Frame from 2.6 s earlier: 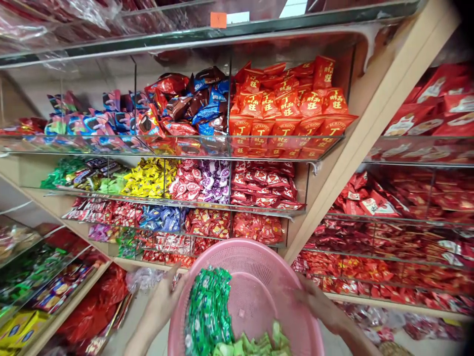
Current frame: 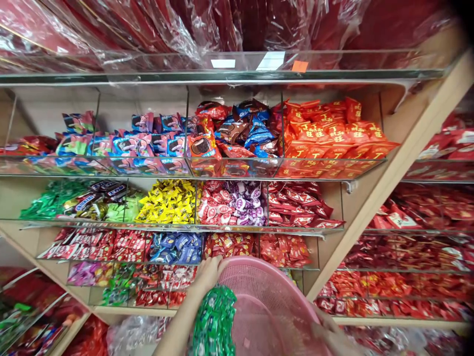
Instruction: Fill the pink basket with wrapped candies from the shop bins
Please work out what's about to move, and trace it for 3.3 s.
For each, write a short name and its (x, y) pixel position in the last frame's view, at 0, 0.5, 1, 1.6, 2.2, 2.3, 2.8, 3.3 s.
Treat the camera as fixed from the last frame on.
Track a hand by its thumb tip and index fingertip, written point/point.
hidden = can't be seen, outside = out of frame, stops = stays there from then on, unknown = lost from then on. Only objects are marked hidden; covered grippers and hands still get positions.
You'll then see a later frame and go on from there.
pink plastic basket: (259, 324) (251, 326) (250, 323) (253, 326) (249, 340) (249, 343) stops
purple wrapped candies: hidden hidden hidden hidden (228, 296) (231, 311) (242, 347) (251, 348)
left hand: (226, 260)/(222, 260) (214, 266)/(210, 270) stops
right hand: (313, 328)/(293, 299) (293, 283)/(289, 270) (253, 207)/(246, 206) (247, 210)/(248, 213) (233, 288)/(233, 295) (235, 301)/(235, 308) (254, 338)/(248, 343) (263, 340)/(258, 345)

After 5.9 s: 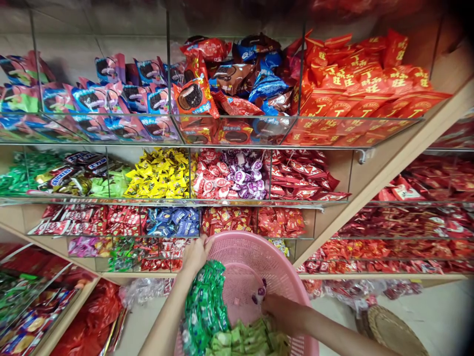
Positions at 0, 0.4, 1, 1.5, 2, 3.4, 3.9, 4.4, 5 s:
purple wrapped candies: (260, 293) (258, 298) (270, 308) (270, 307) (269, 307) (266, 290) stops
purple wrapped candies: hidden hidden hidden hidden (256, 171) (270, 307) stops
right hand: (273, 322)/(271, 328) (264, 306)/(254, 297) (251, 204)/(250, 205) (245, 186)/(253, 175) (250, 187)/(253, 179) (253, 244)/(253, 249) (249, 172)/(250, 168) (246, 173)/(247, 164) (258, 181)/(258, 169)

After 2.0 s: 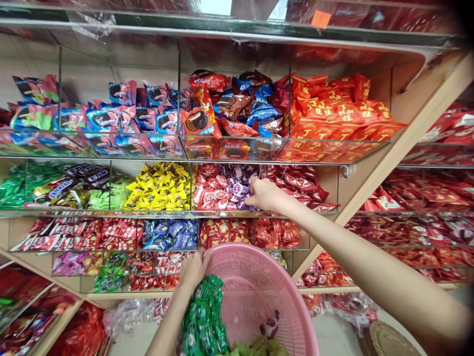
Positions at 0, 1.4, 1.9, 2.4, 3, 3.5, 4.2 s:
purple wrapped candies: (270, 323) (266, 304) (267, 305) (267, 304) (266, 305) (266, 305) hidden
purple wrapped candies: (253, 184) (270, 323) (270, 323) (271, 324) (270, 324) (269, 324) (269, 327)
purple wrapped candies: hidden hidden hidden hidden hidden (260, 206) (260, 304)
right hand: (248, 199)/(251, 191) (253, 255)/(252, 260) (247, 185)/(248, 181) (245, 186)/(245, 177) (255, 193)/(255, 182) (257, 210)/(259, 203) (269, 314)/(261, 301)

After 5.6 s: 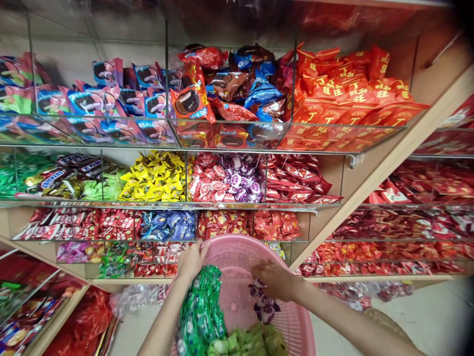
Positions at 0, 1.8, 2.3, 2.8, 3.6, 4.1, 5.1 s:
purple wrapped candies: (267, 311) (274, 315) (274, 316) (273, 316) (275, 316) (275, 316) hidden
purple wrapped candies: (258, 290) (266, 300) (267, 300) (264, 305) (267, 300) (266, 300) hidden
purple wrapped candies: hidden hidden (242, 224) (258, 258) (277, 298) (277, 298) hidden

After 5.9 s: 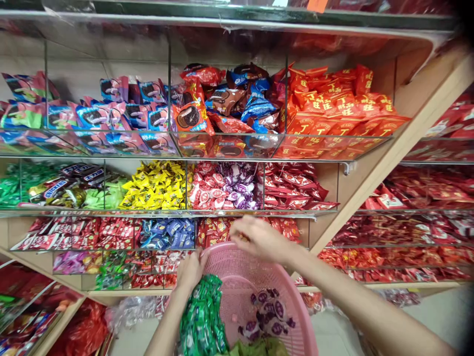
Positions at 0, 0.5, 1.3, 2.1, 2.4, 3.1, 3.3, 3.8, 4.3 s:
purple wrapped candies: hidden hidden hidden (243, 287) (245, 305) (247, 313) stops
purple wrapped candies: hidden hidden hidden hidden hidden hidden hidden (238, 172) (244, 257)
right hand: (236, 238)/(234, 241) (239, 202)/(241, 197) (244, 203)/(240, 194) (248, 297)/(246, 284) (248, 322)/(248, 305) (236, 201)/(235, 198) (244, 187)/(239, 181) (242, 186)/(239, 178) (249, 262)/(247, 255)

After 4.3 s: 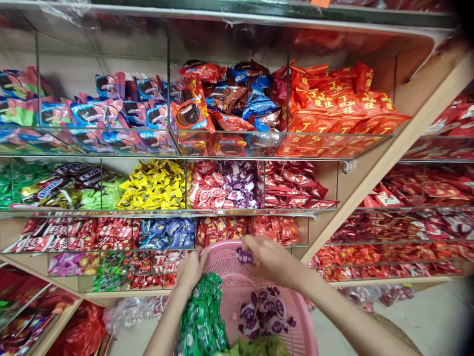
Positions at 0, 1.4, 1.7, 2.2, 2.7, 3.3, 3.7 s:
purple wrapped candies: (245, 256) (255, 306) hidden hidden hidden hidden hidden
purple wrapped candies: hidden hidden hidden hidden (251, 192) (235, 318) (232, 326)
right hand: (250, 262)/(248, 255) (254, 311)/(246, 304) (249, 217)/(242, 217) (250, 198)/(249, 205) (249, 185)/(249, 191) (234, 303)/(237, 311) (233, 315)/(228, 322)

